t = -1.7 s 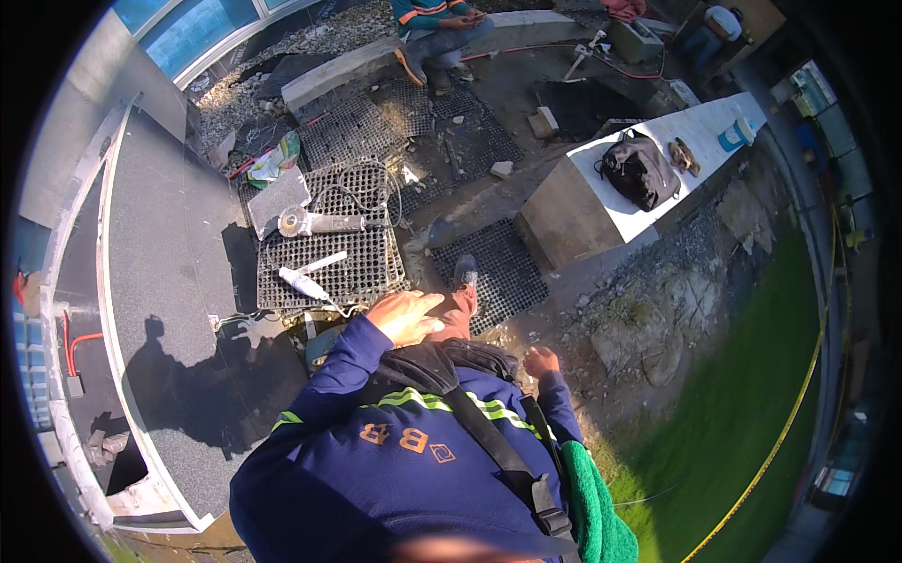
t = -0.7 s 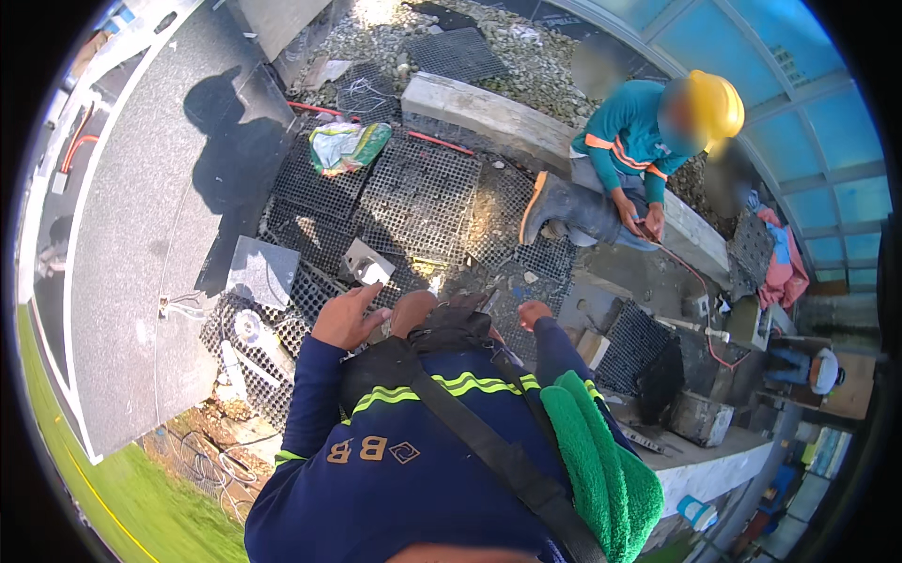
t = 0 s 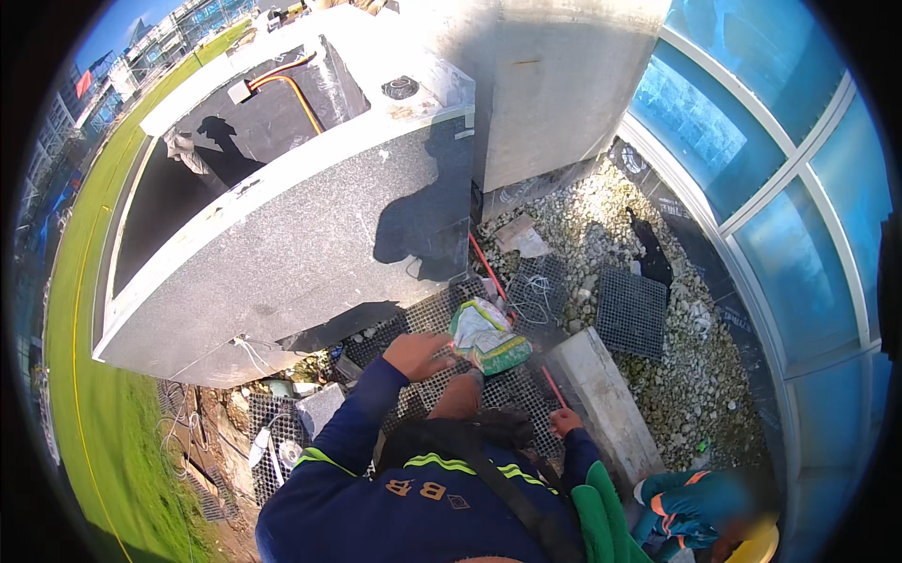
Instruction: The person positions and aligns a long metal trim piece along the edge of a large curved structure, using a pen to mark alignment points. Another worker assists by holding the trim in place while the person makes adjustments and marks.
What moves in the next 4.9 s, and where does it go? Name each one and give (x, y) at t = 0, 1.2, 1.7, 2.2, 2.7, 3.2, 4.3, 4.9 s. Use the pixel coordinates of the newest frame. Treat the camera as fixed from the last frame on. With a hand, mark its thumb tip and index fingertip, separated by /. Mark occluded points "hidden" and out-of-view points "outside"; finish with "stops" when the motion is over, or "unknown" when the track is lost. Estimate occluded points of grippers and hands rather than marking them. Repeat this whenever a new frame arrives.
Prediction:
long aluminum trim bar: hidden (422, 104) (422, 104) (422, 104) (422, 104) (414, 117) (420, 117) (380, 110)
left hand: (452, 366)/(449, 342) (457, 142)/(448, 152) (461, 135)/(463, 151) (462, 134)/(464, 151) (459, 144)/(459, 158) (487, 178)/(474, 198) (480, 123)/(466, 128) (472, 121)/(452, 127)
right hand: (550, 411)/(551, 415) (470, 138)/(463, 154) (481, 154)/(478, 165) (479, 157)/(478, 169) (470, 141)/(470, 138) (440, 130)/(436, 147) (449, 66)/(432, 65) (455, 62)/(432, 72)

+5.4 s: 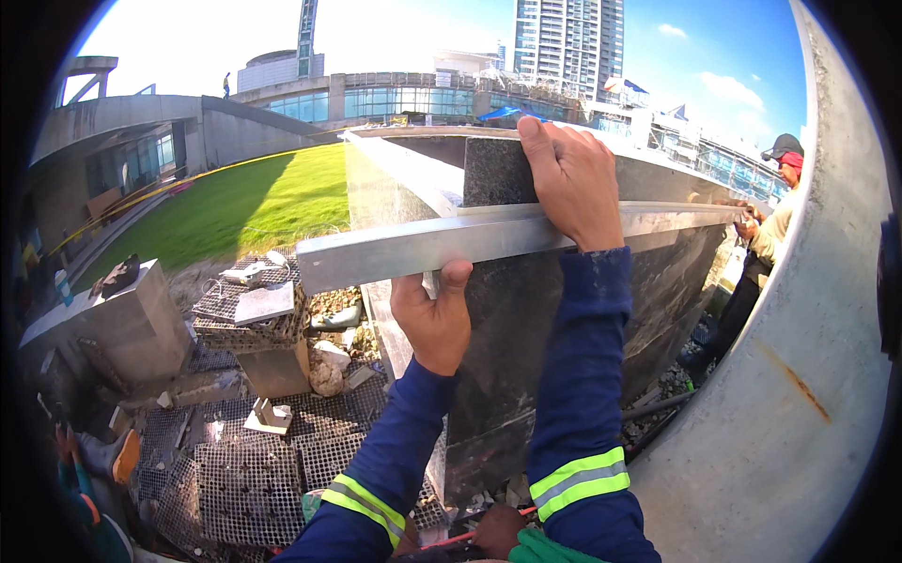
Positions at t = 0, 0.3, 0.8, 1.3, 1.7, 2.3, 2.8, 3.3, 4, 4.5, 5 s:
long aluminum trim bar: (528, 231) (520, 225) (520, 223) (513, 224) (512, 223) (616, 254) (610, 269) (608, 260) (612, 280) (620, 268) (608, 270)
left hand: (463, 263)/(434, 236) (454, 263)/(435, 237) (445, 257)/(429, 232) (439, 257)/(429, 236) (439, 259)/(425, 239) (436, 325)/(413, 305) (433, 336)/(414, 311) (444, 336)/(422, 309) (473, 332)/(453, 293) (470, 333)/(453, 300) (469, 325)/(449, 292)
right hand: (527, 120)/(538, 157) (522, 125)/(532, 154) (523, 120)/(537, 153) (520, 121)/(532, 155) (514, 125)/(521, 142) (524, 173)/(539, 155) (662, 414)/(662, 404) (603, 429)/(602, 422) (591, 461)/(593, 450) (580, 460)/(581, 451) (586, 463)/(585, 452)

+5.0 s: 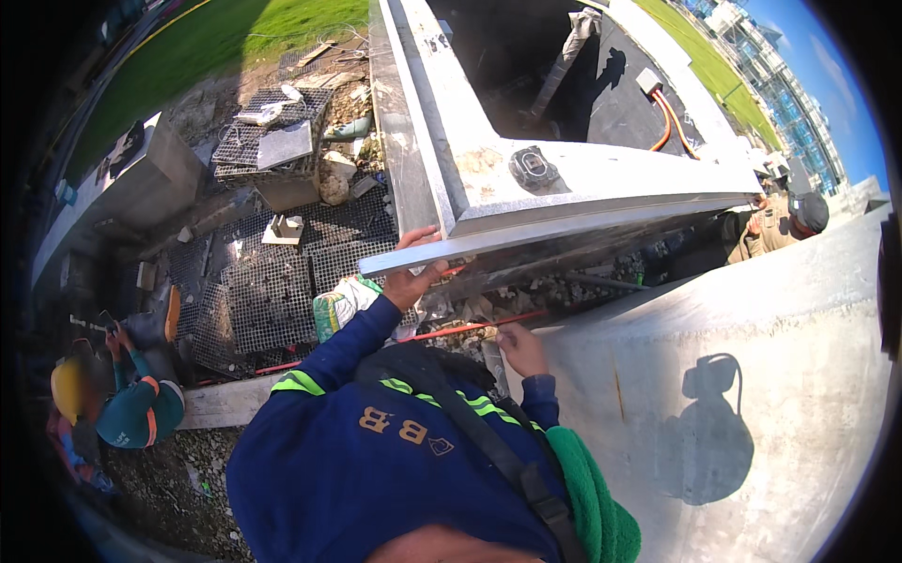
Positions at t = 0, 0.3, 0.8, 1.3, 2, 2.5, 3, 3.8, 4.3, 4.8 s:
left hand: (446, 267)/(440, 235) (443, 265)/(436, 237) (431, 261)/(419, 230) stops

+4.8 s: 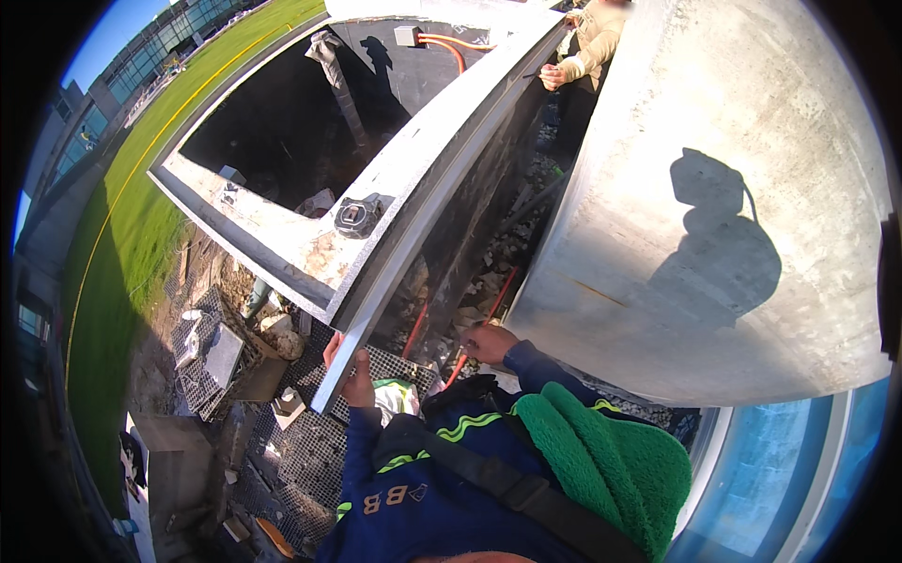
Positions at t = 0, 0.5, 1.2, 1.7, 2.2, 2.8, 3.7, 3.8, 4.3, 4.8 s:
long aluminum trim bar: (427, 214) (425, 214) (427, 220) (427, 216) (426, 215) (421, 222) (419, 234) (418, 231) (431, 219) (446, 202)
left hand: (364, 352)/(342, 337) (365, 353)/(343, 337) (368, 353)/(346, 336) (369, 352)/(346, 335) (369, 351)/(347, 335) (372, 351)/(348, 334) (372, 352)/(348, 335) (371, 351)/(348, 335) (374, 353)/(349, 338) (376, 368)/(354, 359)
right hand: (467, 350)/(464, 343) (464, 352)/(464, 343) (469, 345)/(470, 339) (467, 351)/(469, 343) (466, 354)/(467, 345) (468, 356)/(467, 345) (470, 364)/(470, 352) (469, 343)/(471, 331) (542, 135)/(537, 139) (577, 94)/(565, 96)

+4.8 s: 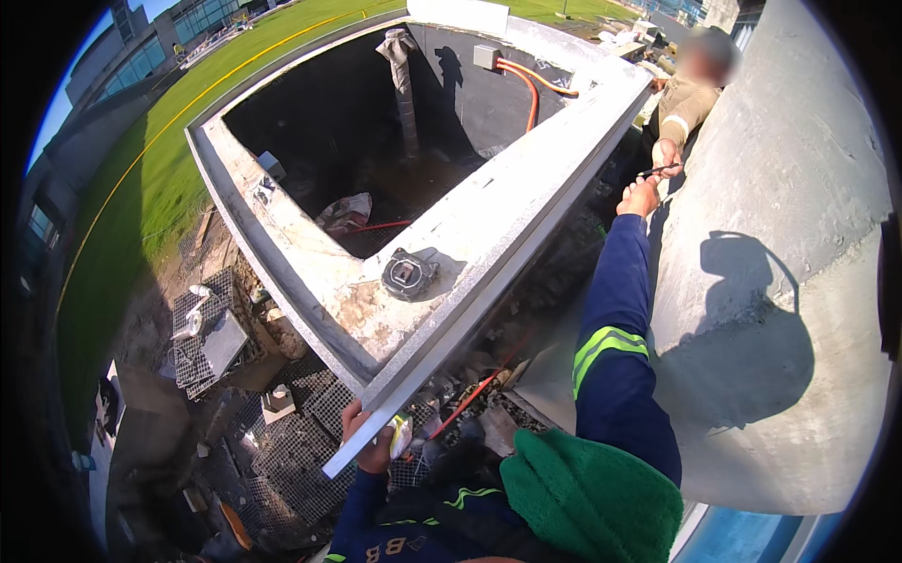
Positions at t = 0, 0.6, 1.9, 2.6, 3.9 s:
long aluminum trim bar: (505, 270) (472, 316) (469, 315) (472, 300) (478, 281)
black pencil: (657, 170) (610, 189) (442, 418) (456, 397) (587, 225)
left hand: (392, 428)/(370, 412) (401, 422)/(376, 399) (399, 414)/(377, 390) (389, 414)/(368, 390) (375, 420)/(359, 401)
right hand: (658, 177)/(645, 175) (625, 183)/(620, 179) (447, 386)/(446, 375) (443, 373)/(437, 369) (578, 213)/(577, 213)

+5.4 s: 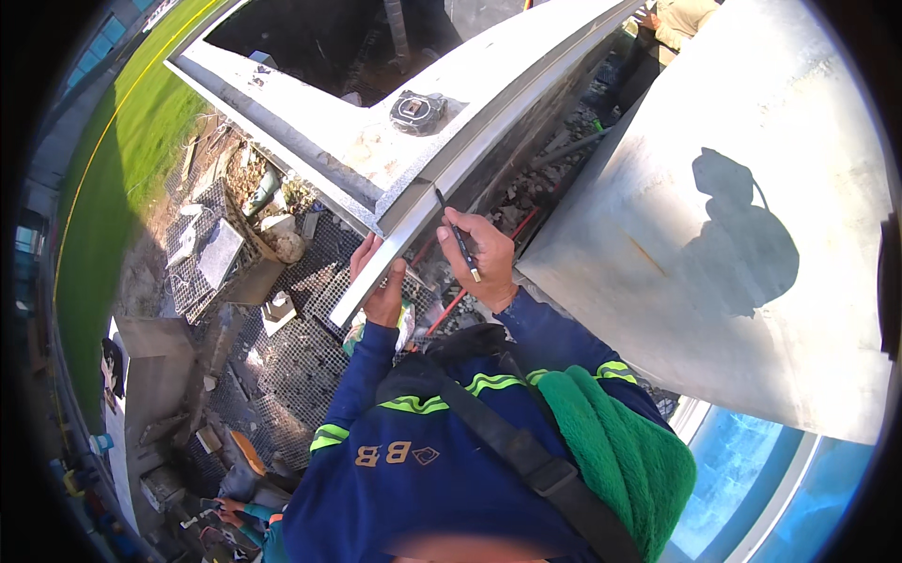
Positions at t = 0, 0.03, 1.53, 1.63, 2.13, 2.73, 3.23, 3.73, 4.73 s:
long aluminum trim bar: (472, 152) (471, 150) (493, 129) (492, 137) (457, 111) (313, 130) (273, 131) (259, 159) (179, 133)
black pencil: (457, 234) (450, 238) hidden hidden outside (481, 72) (477, 71) (479, 77) (484, 85)
left hand: (402, 260)/(376, 236) (402, 258)/(377, 234) (395, 359)/(362, 319) (399, 366)/(367, 324) (403, 377)/(390, 286) (366, 316)/(362, 248) (311, 270)/(321, 229) (270, 233)/(287, 204) (222, 218)/(233, 202)
right hand: (448, 225)/(453, 208) (439, 236)/(445, 218) (571, 50)/(560, 41) (550, 36)/(544, 27) outside (455, 64)/(462, 51) (450, 81)/(458, 58) (453, 84)/(460, 60) (461, 87)/(469, 64)

